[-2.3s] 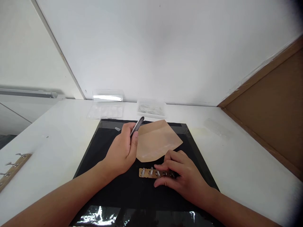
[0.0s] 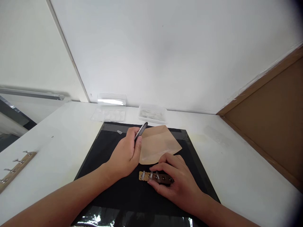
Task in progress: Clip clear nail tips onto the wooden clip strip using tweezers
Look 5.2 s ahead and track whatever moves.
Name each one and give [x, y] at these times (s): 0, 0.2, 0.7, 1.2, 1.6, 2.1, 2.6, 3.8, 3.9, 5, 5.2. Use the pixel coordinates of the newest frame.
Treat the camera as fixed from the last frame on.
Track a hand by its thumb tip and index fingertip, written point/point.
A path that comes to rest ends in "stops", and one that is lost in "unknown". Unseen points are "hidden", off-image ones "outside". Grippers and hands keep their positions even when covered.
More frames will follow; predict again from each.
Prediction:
dark nail file with white edge: [138, 134] [138, 134] [138, 135] [139, 136] [139, 140] [144, 143] [149, 148] [149, 146] [150, 144] stops
clear nail tip: [151, 175] [151, 175] [152, 175] [157, 166] [169, 151] [161, 139] [166, 141] [156, 141] [160, 136] [155, 142] [158, 136]
left hand: [141, 137]/[141, 132] [141, 137]/[142, 132] [141, 138]/[142, 133] [142, 138]/[143, 133] [146, 140]/[147, 137] [153, 144]/[155, 148] [156, 149]/[161, 147] [153, 145]/[155, 155] [153, 145]/[156, 153] [152, 146]/[153, 155] [152, 146]/[154, 155]
right hand: [152, 178]/[152, 170] [152, 179]/[152, 170] [153, 179]/[152, 171] [162, 167]/[159, 168] [171, 155]/[170, 153] [163, 139]/[161, 139] [167, 145]/[164, 143] [160, 138]/[162, 144] stops

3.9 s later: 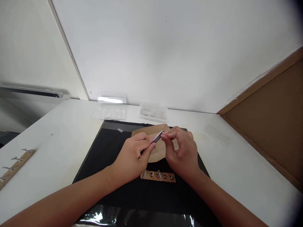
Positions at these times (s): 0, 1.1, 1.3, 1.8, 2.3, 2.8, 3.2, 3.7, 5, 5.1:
dark nail file with white edge: [152, 143] [153, 143] [154, 142] [146, 136] [138, 134] [130, 133] [124, 132] stops
clear nail tip: [162, 134] [156, 141] [160, 134] [168, 134] [158, 139] [155, 141] [154, 141] [155, 144] [157, 170] [152, 176]
left hand: [155, 144]/[158, 151] [154, 144]/[155, 154] [154, 145]/[156, 154] [147, 138]/[153, 133] [124, 129]/[125, 124] [141, 133]/[144, 135] [153, 140]/[158, 140] [155, 143]/[156, 140] [138, 129]/[141, 136] [138, 130]/[142, 140]
right hand: [163, 136]/[165, 141] [161, 136]/[164, 143] [163, 135]/[164, 141] [169, 134]/[170, 136] [161, 139]/[160, 140] [158, 141]/[157, 142] [161, 142]/[157, 142] [158, 147]/[157, 146] [155, 175]/[155, 166] [153, 182]/[155, 174]

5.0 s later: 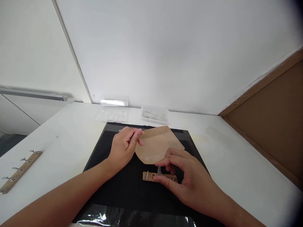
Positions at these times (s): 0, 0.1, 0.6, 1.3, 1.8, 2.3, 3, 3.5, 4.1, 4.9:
clear nail tip: [159, 170] [154, 176] stops
clear nail tip: [122, 132] [122, 132] [122, 132] [122, 132] [122, 132] [122, 132] [122, 132] [122, 132] [122, 133] [163, 152]
left hand: [140, 130]/[143, 138] [140, 132]/[144, 141] [136, 133]/[141, 128] [136, 134]/[140, 127] [137, 135]/[138, 128] [137, 135]/[137, 128] [121, 127]/[124, 125] [110, 129]/[115, 124] [122, 131]/[121, 134] [160, 151]/[155, 148]
right hand: [156, 175]/[157, 167] [154, 182]/[157, 175] [153, 180]/[154, 174] [153, 180]/[155, 175] [153, 183]/[155, 175] [153, 185]/[155, 173] [164, 148]/[169, 153] [176, 138]/[169, 127] [175, 138]/[173, 129] [159, 156]/[157, 146]

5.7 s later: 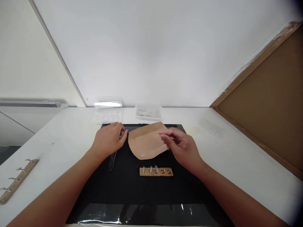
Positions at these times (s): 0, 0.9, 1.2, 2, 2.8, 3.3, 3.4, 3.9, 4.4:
dark nail file with white edge: [114, 154] [120, 128] [133, 129] [145, 141] [146, 136] [142, 134] [142, 133] [149, 137] [148, 136]
clear nail tip: [160, 134] [160, 135] [158, 135] [154, 138] [153, 133] [156, 132] [157, 131] [158, 130] [155, 132]
left hand: [125, 131]/[122, 133] [118, 130]/[117, 134] [131, 130]/[131, 131] [145, 144]/[142, 145] [146, 139]/[146, 140] [143, 138]/[141, 138] [140, 136]/[138, 142] [150, 139]/[153, 151] [149, 138]/[151, 147]
right hand: [162, 134]/[158, 134] [161, 136]/[160, 137] [160, 138]/[158, 137] [156, 139]/[156, 141] [156, 133]/[157, 137] [158, 133]/[160, 134] [159, 133]/[160, 134] [159, 130]/[161, 133] [158, 130]/[158, 136]

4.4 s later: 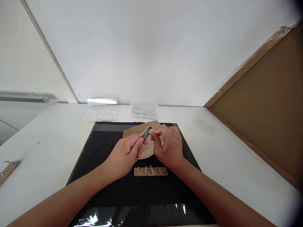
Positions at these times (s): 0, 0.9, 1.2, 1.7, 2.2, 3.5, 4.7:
left hand: [144, 137]/[146, 147] [144, 135]/[145, 144] [143, 135]/[143, 145] [143, 138]/[138, 149] [140, 140]/[139, 148] [133, 145]/[141, 145] [133, 146]/[141, 143]

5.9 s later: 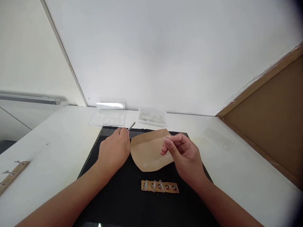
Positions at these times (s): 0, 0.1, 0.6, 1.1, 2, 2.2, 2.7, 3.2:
dark nail file with white edge: [129, 129] [127, 129] [147, 140] [155, 146] [154, 146] [154, 146] [154, 144] [123, 129]
clear nail tip: [165, 139] [165, 140] [166, 142] [161, 143] [157, 147] [156, 146] [160, 142] [166, 139]
left hand: [127, 134]/[124, 139] [126, 133]/[123, 139] [145, 144]/[148, 146] [153, 151]/[152, 159] [151, 151]/[151, 158] [151, 151]/[152, 158] [150, 151]/[151, 157] [121, 133]/[119, 140]
right hand: [166, 140]/[167, 142] [166, 140]/[168, 145] [167, 142]/[168, 146] [165, 144]/[163, 146] [163, 144]/[162, 149] [163, 143]/[162, 149] [163, 143]/[162, 148] [168, 138]/[171, 140]

